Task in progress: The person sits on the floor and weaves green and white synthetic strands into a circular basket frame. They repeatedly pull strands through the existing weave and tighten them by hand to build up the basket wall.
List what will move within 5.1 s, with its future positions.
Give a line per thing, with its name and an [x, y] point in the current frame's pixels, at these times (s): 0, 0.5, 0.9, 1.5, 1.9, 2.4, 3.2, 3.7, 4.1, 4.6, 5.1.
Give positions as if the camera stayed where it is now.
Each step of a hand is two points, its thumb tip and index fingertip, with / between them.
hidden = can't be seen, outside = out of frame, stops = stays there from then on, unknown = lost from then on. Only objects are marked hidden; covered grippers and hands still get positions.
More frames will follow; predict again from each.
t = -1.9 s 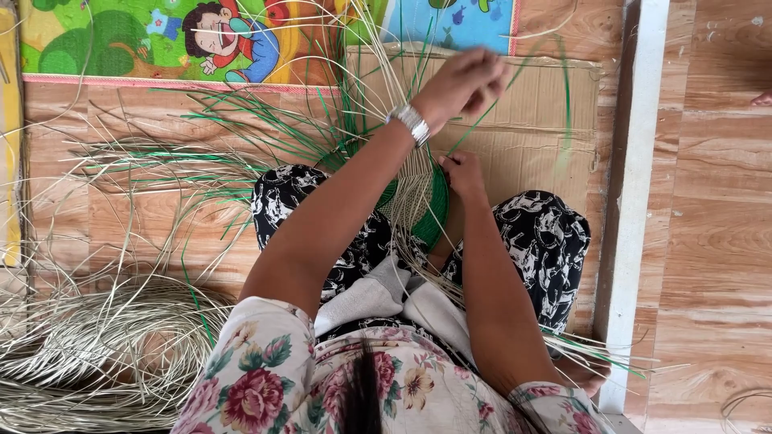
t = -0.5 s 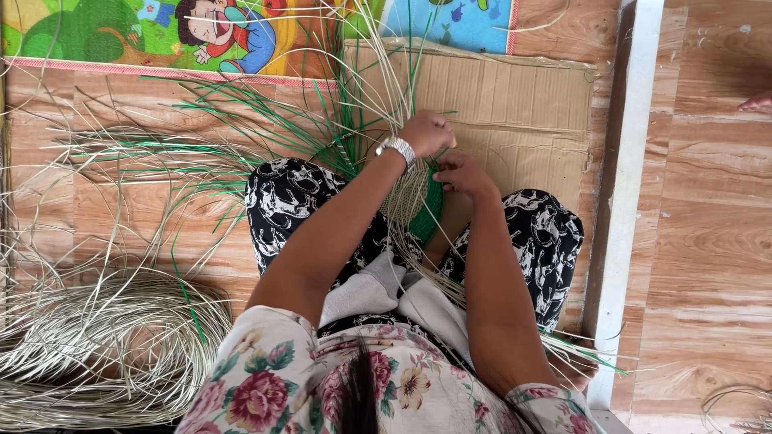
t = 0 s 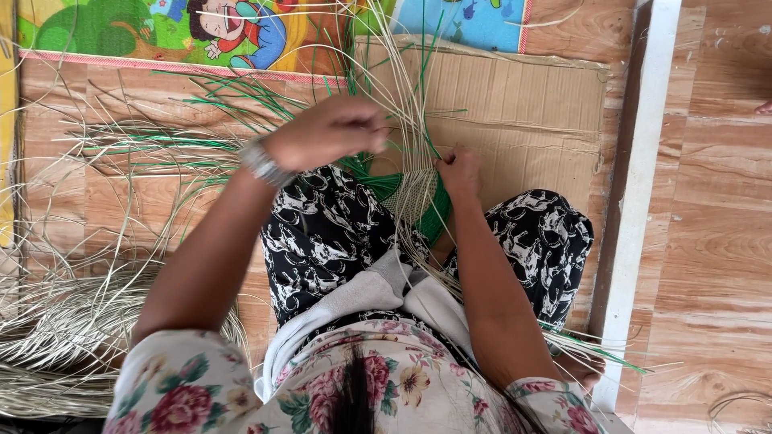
green weaving strand: [408, 133] [331, 229] [332, 225] [335, 181] [323, 167] [390, 166] [398, 167] [403, 167] [403, 166] [423, 167] [423, 167]
left hand: [384, 140]/[376, 148] [262, 258]/[264, 262] [254, 259]/[257, 265] [236, 204]/[243, 197] [218, 176]/[228, 170] [364, 172]/[369, 168] [380, 169]/[383, 162] [384, 169]/[388, 171] [384, 171]/[387, 171] [387, 177]/[393, 171] [390, 182]/[394, 182]
right hand: [435, 161]/[446, 166] [444, 167]/[449, 165] [448, 158]/[449, 156] [446, 158]/[451, 156] [424, 158]/[418, 155] [413, 169]/[418, 166] [408, 168]/[412, 165] [408, 167]/[407, 168] [412, 163]/[409, 163] [460, 162]/[460, 158] [450, 158]/[451, 157]

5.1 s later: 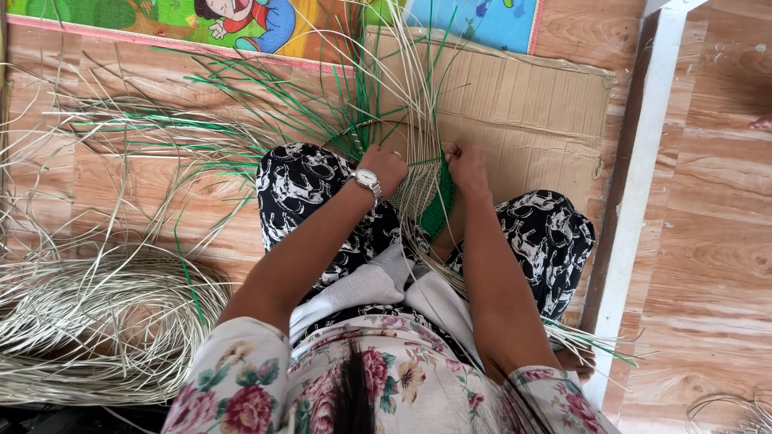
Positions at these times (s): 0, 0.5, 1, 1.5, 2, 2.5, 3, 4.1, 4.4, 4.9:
green weaving strand: [423, 162] [368, 167] [414, 164] [420, 162] [404, 161] [338, 159] [381, 171] [395, 172] [399, 171] [396, 156]
left hand: [390, 175]/[394, 175] [283, 173]/[268, 177] [383, 165]/[379, 170] [391, 164]/[394, 168] [386, 154]/[389, 161] [269, 134]/[266, 142] [273, 220]/[272, 218] [255, 218]/[256, 217] [259, 219]/[260, 214] [250, 199]/[257, 189]
right hand: [449, 154]/[451, 154] [448, 157]/[451, 156] [449, 156]/[451, 154] [450, 154]/[454, 153] [408, 166]/[403, 165] [409, 165]/[404, 167] [407, 162]/[405, 162] [448, 152]/[454, 159] [449, 153]/[453, 156] [451, 147]/[456, 152]

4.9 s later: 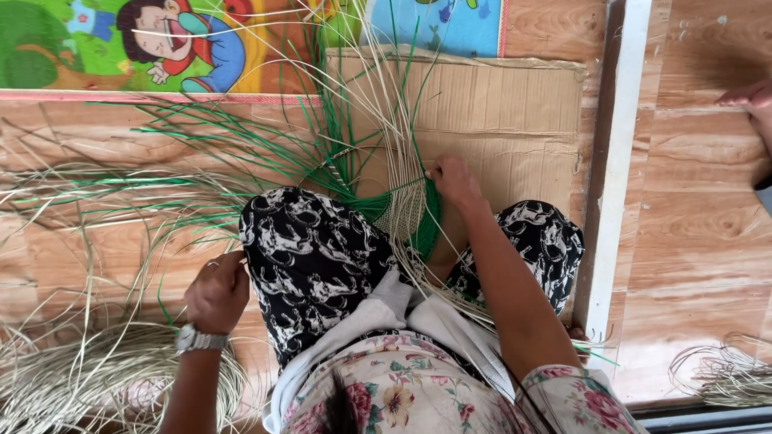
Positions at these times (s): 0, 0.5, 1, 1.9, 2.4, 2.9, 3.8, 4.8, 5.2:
green weaving strand: [380, 195] [404, 182] [410, 181] hidden hidden hidden hidden hidden hidden
left hand: [237, 269]/[242, 258] [374, 178]/[372, 160] [392, 174]/[388, 172] [340, 60]/[340, 66] [372, 192]/[374, 197] [375, 196]/[376, 200] [378, 199]/[373, 197] [252, 249]/[244, 244] [258, 256]/[252, 253]

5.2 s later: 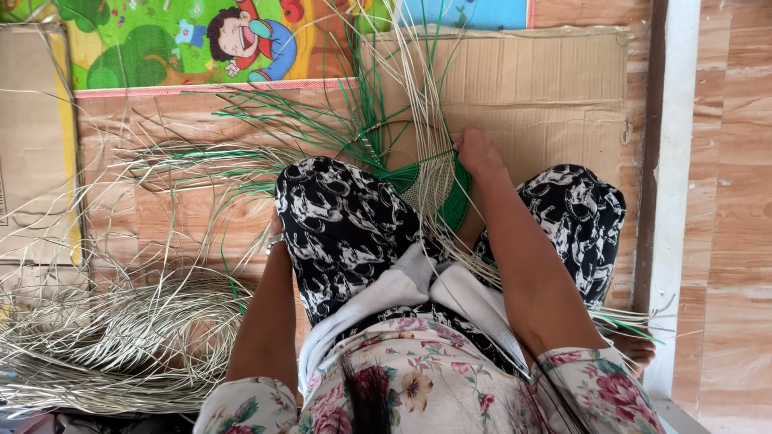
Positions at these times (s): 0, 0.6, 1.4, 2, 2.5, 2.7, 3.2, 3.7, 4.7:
green and white woven basket: [431, 182] [427, 183] [428, 162] [429, 167] [433, 166] [434, 166] [436, 167] [437, 170] [433, 164]
left hand: [301, 222]/[297, 221] [300, 214]/[301, 216] [403, 136]/[400, 124] [407, 117]/[400, 122] [428, 124]/[416, 114] [431, 125]/[419, 109] [443, 136]/[442, 129] [447, 135]/[437, 141] [452, 123]/[441, 125]

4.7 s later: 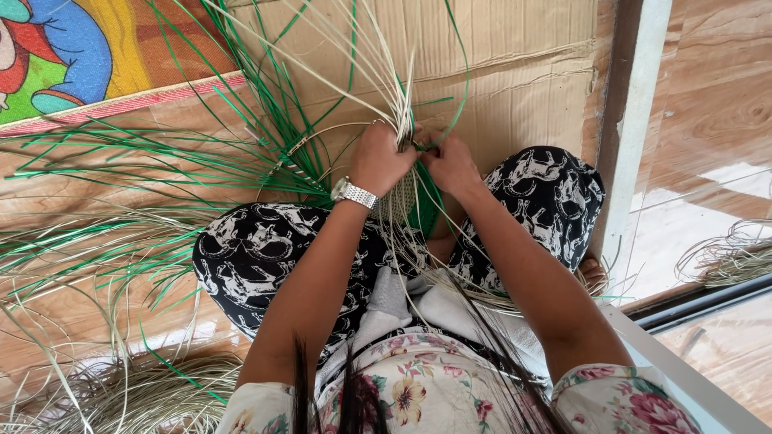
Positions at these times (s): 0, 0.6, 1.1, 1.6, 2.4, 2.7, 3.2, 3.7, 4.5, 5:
left hand: [417, 146]/[401, 146] [417, 145]/[406, 144] [416, 115]/[401, 119] unknown

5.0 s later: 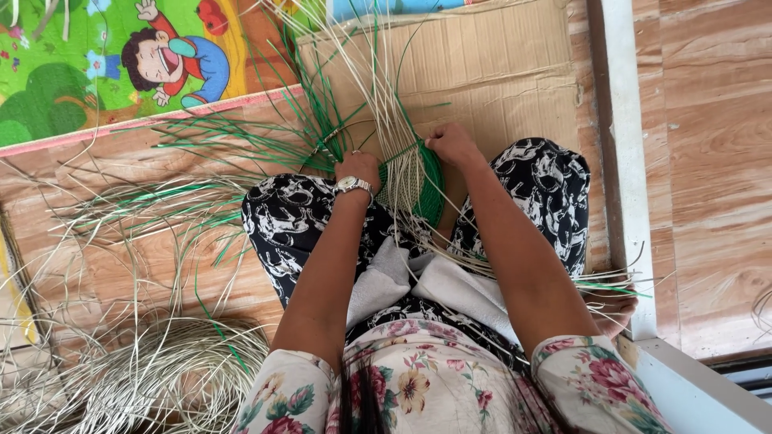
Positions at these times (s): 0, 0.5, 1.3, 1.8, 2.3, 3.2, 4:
green and white woven basket: [402, 176] [401, 176] [401, 176] [402, 177] [403, 180] [404, 179] [411, 195]
left hand: [369, 172]/[368, 169] [368, 171]/[368, 170] [371, 168]/[365, 168] [368, 166]/[368, 167] [342, 169]/[335, 177] [250, 258]/[253, 257] [332, 95]/[353, 92]
right hand: [427, 141]/[429, 141] [419, 144]/[424, 140] [421, 138]/[423, 135] [421, 135]/[421, 133] [423, 140]/[426, 144] [429, 137]/[432, 146] [417, 117]/[426, 114]

